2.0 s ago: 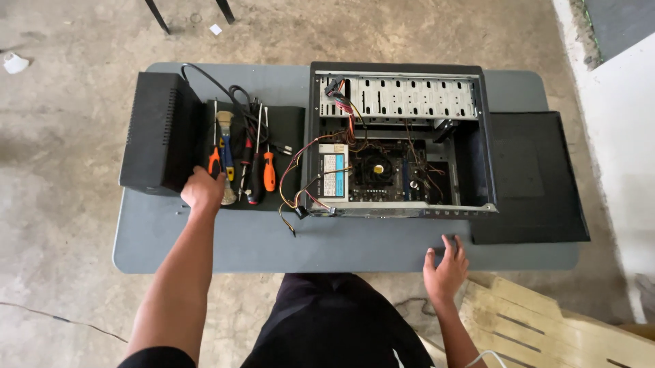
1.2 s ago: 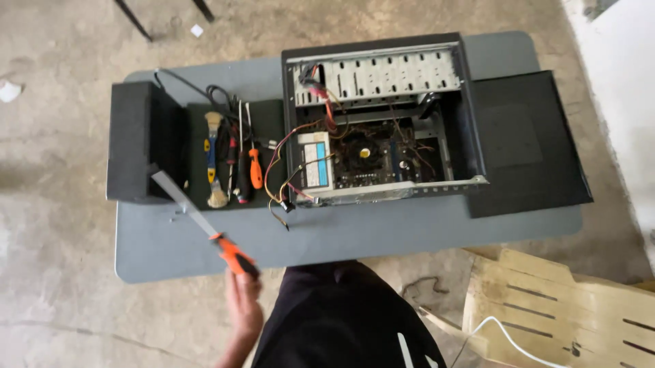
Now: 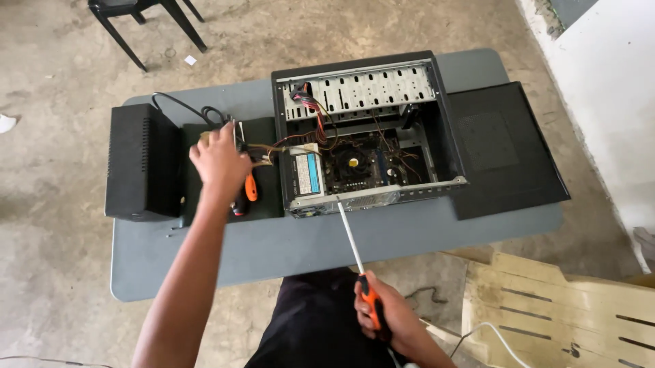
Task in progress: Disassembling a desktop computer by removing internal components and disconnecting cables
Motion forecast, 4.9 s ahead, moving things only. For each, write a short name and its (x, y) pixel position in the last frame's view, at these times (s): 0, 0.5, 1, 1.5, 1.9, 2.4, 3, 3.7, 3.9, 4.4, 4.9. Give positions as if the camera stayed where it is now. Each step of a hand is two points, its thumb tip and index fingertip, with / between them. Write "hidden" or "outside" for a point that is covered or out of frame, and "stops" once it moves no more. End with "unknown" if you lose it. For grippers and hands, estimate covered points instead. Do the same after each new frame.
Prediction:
long screwdriver with orange and black handle: (361, 272) (348, 271) (348, 271) (349, 273) (350, 273) (350, 273) (349, 272) (350, 274) (350, 272) (356, 272) (358, 271)
left hand: (241, 160)/(243, 134) (329, 173)/(317, 149) (318, 167)/(309, 148) (318, 159)/(308, 146) (320, 158)/(308, 147) (320, 158)/(309, 147) (320, 158)/(309, 147) (320, 157)/(309, 145) (320, 157)/(309, 144) (307, 153)/(306, 149) (306, 153)/(305, 150)
right hand: (368, 273)/(356, 294) (352, 272)/(349, 294) (352, 272)/(349, 294) (352, 271)/(349, 296) (354, 273)/(350, 297) (355, 271)/(349, 295) (360, 283)/(348, 294) (358, 283)/(342, 297) (349, 279)/(347, 289) (362, 275)/(355, 291) (360, 280)/(345, 276)

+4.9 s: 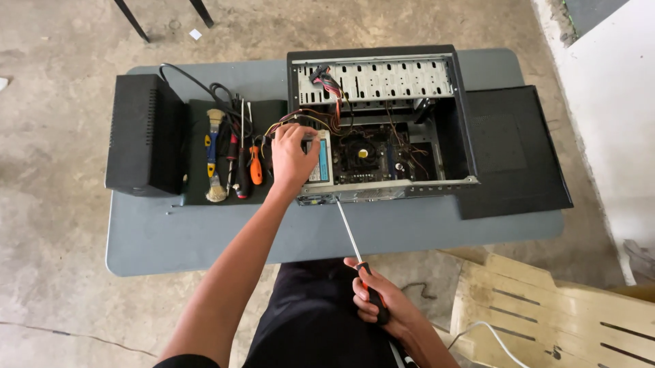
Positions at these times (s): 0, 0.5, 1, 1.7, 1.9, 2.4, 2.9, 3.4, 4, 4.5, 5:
left hand: (316, 139)/(315, 135) (339, 155)/(324, 132) (338, 152)/(323, 133) (335, 150)/(324, 132) stops
right hand: (362, 271)/(346, 265) (355, 271)/(342, 270) (354, 273)/(346, 275) (351, 279)/(345, 276) (350, 279)/(345, 275) (368, 274)/(348, 286) (364, 274)/(347, 280) (364, 272)/(354, 278) (362, 270)/(357, 273) (367, 268)/(347, 272) (366, 265)/(349, 272)

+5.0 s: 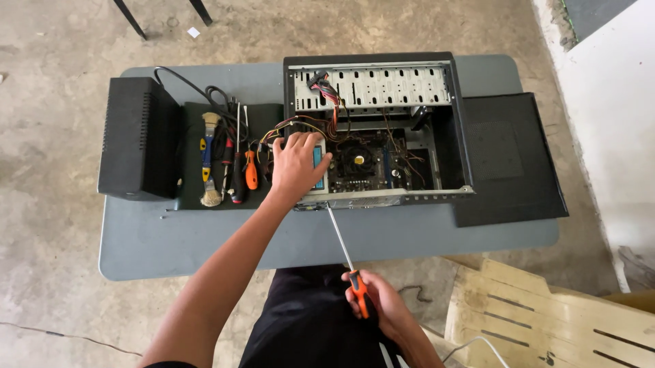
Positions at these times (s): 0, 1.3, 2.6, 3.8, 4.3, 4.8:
long screwdriver with orange and black handle: (351, 268) (353, 268) (351, 264) (343, 276) (335, 255) (334, 255)
small metal screw: hidden hidden hidden (301, 225) (235, 223) (235, 223)
left hand: (330, 154)/(320, 139) (328, 154)/(318, 139) (308, 217)/(314, 219) (287, 225)/(293, 223) (238, 226)/(228, 211) (341, 152)/(330, 134)
right hand: (361, 273)/(344, 279) (362, 272)/(344, 287) (354, 275)/(350, 273) (353, 281)/(341, 284) (333, 255)/(344, 272) (333, 254)/(340, 273)

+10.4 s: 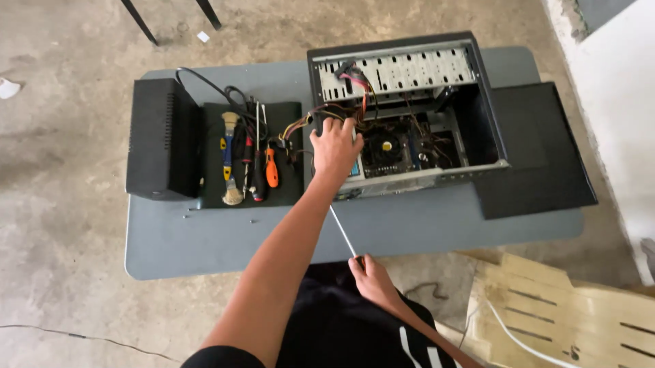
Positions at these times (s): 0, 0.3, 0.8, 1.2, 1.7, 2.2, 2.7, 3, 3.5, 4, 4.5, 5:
right hand: (352, 264)/(359, 271) (356, 261)/(361, 271) (353, 258)/(363, 272) (353, 257)/(360, 271) (353, 258)/(360, 270) (359, 257)/(356, 270) (361, 258)/(354, 266) (361, 255)/(353, 269) (360, 255)/(355, 266) (364, 252)/(363, 257) (367, 254)/(363, 262) (364, 259)/(358, 271)

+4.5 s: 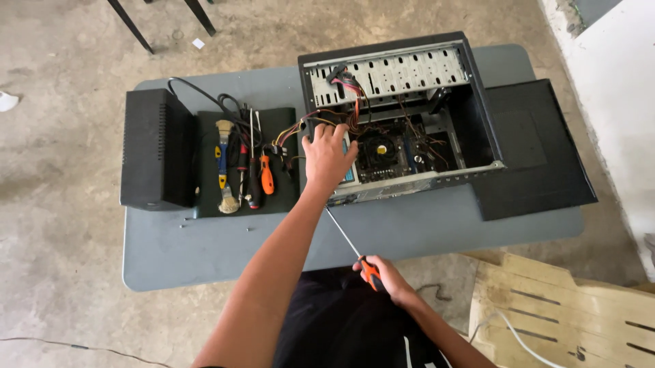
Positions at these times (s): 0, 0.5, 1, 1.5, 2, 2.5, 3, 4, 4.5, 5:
long screwdriver with orange and black handle: (360, 257) (357, 257) (359, 258) (359, 258) (365, 256) (345, 269) (358, 261) (387, 184) (386, 185) (371, 223)
open black computer case: (397, 121) (397, 121) (397, 121) (397, 121) (397, 121) (397, 121) (397, 121) (402, 122) (405, 115) (395, 145)
small metal screw: hidden hidden hidden hidden hidden (303, 244) (246, 229) (250, 220) stops
left hand: (352, 142)/(344, 129) (354, 142)/(343, 128) (354, 142)/(344, 128) (353, 142)/(344, 128) (326, 147)/(322, 140) (290, 238)/(304, 240) (247, 233)/(247, 231) unknown
right hand: (364, 257)/(361, 266) (361, 263)/(356, 275) (359, 263)/(358, 267) (358, 269)/(362, 260) (367, 268)/(361, 263) (354, 280)/(348, 276) (360, 276)/(357, 263) (380, 194)/(387, 179) (376, 198)/(384, 183) (364, 230)/(369, 215)

